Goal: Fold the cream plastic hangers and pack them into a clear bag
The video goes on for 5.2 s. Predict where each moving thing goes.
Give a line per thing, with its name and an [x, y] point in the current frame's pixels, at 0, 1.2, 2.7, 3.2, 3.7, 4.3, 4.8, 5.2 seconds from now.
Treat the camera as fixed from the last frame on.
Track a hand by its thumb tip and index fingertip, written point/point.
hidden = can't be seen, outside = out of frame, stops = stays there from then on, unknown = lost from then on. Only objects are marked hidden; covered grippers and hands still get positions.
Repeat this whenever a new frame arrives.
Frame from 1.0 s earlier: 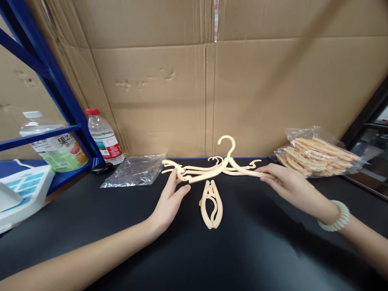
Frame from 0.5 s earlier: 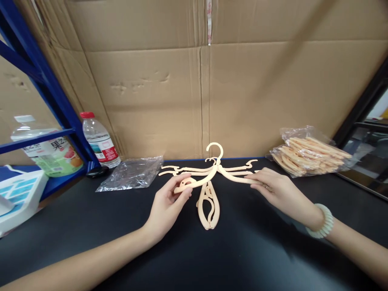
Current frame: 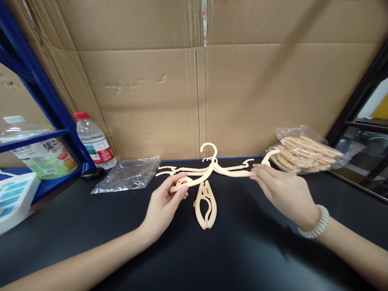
cream folding plastic hanger: [205, 206] [205, 206] [205, 206] [205, 206] [205, 206] [205, 199] stops
cream folding plastic hanger: [213, 168] [216, 176] [221, 203] [219, 205] [221, 210] [229, 205] [224, 200] [223, 200]
left hand: [187, 186]/[187, 176] [189, 185]/[183, 173] [209, 220]/[218, 200] [206, 216]/[217, 197] [203, 215]/[219, 202] [208, 227]/[221, 226] [204, 222]/[216, 223] [203, 220]/[214, 222]
right hand: [254, 176]/[253, 173] [257, 166]/[257, 168] [237, 218]/[217, 199] [235, 214]/[227, 220] [235, 211]/[224, 218] [234, 212]/[219, 197] [232, 220]/[219, 197] [233, 220]/[220, 202]

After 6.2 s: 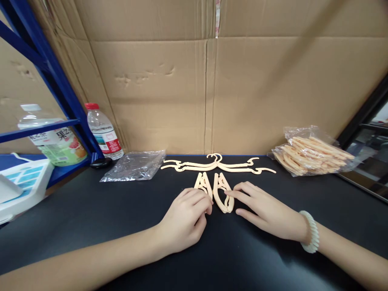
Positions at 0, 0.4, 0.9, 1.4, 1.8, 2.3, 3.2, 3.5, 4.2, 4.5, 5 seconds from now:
cream folding plastic hanger: [217, 167] [217, 167] [217, 167] [216, 165] [219, 157] [222, 151] [210, 163] [212, 163] [213, 164] [214, 184] [220, 203]
left hand: [202, 212]/[210, 218] [177, 180]/[186, 180] [182, 184]/[192, 184] [182, 186]/[192, 185] [183, 184]/[188, 178] [180, 175]/[173, 161] [189, 176]/[185, 166] [190, 176]/[187, 168] [191, 177]/[189, 169] [188, 171]/[182, 165] [208, 190]/[205, 182]
right hand: [238, 209]/[223, 194] [252, 179]/[244, 170] [252, 173]/[245, 166] [247, 171]/[247, 174] [251, 169]/[252, 171] [254, 169]/[250, 164] [247, 178]/[242, 174] [255, 176]/[248, 173] [247, 177]/[242, 168] [248, 175]/[243, 171] [237, 194]/[233, 199]

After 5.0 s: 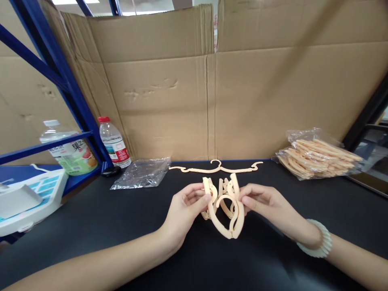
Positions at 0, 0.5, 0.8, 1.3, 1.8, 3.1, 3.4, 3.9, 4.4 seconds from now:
cream folding plastic hanger: [226, 208] [227, 207] [228, 209] [229, 214] [250, 190] [240, 193] [239, 193] stops
left hand: [213, 195]/[210, 187] [218, 209]/[220, 202] [217, 211]/[221, 203] [216, 215]/[226, 205] [212, 226]/[228, 203] [223, 242]/[230, 206] [219, 238]/[227, 205] [218, 234]/[226, 207] [208, 209]/[215, 193]
right hand: [241, 199]/[238, 204] [240, 216]/[225, 203] [241, 219]/[233, 213] [243, 224]/[231, 218] [252, 186]/[241, 180] [236, 210]/[231, 183] [241, 207]/[233, 183] [244, 208]/[230, 195] [246, 194]/[236, 177]

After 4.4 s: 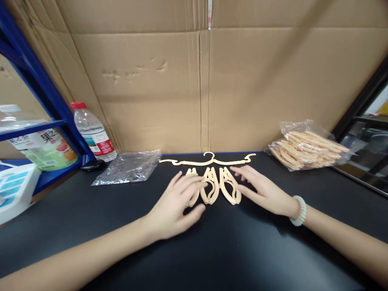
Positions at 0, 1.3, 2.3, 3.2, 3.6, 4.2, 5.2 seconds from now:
cream folding plastic hanger: [212, 161] [215, 157] [212, 159] [212, 162] [211, 164] [217, 185] [216, 213]
left hand: [199, 204]/[207, 186] [178, 179]/[181, 176] [186, 179]/[185, 159] [185, 178]/[189, 169] [185, 175]/[188, 169] [188, 177]/[186, 169] [207, 194]/[201, 179]
right hand: [239, 186]/[229, 170] [242, 166]/[242, 170] [246, 173]/[238, 171] [248, 169]/[246, 161] [247, 169]/[241, 164] [249, 166]/[242, 163] [229, 223]/[216, 214]

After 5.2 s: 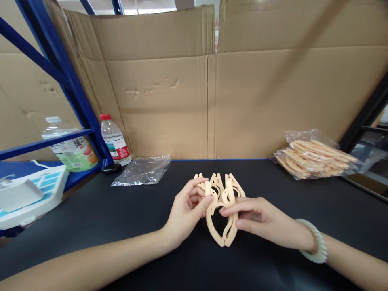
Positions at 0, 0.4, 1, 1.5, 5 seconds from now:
cream folding plastic hanger: [222, 213] [225, 207] [224, 211] [258, 183] [238, 171]
left hand: [213, 196]/[209, 182] [217, 205]/[215, 193] [217, 204]/[217, 193] [215, 221]/[228, 205] unknown
right hand: [234, 223]/[222, 215] [234, 220]/[219, 203] [237, 226]/[224, 218] [252, 178]/[257, 185] [260, 185]/[257, 185]

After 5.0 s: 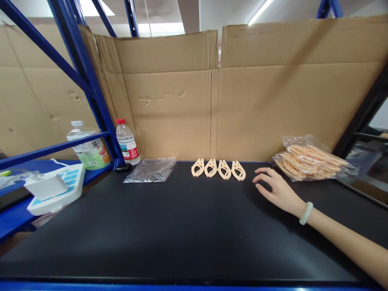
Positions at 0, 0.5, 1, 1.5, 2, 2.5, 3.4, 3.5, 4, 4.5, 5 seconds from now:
empty clear plastic bag: [152, 171] [152, 171] [152, 171] [157, 170] [169, 164] [226, 205] [225, 210] [225, 209] [224, 209] [231, 211] [231, 211]
right hand: [257, 183]/[255, 183] [253, 184]/[250, 184] [249, 184]/[245, 185] [250, 185]/[248, 186] [250, 184]/[248, 186] [251, 182]/[246, 181] unknown

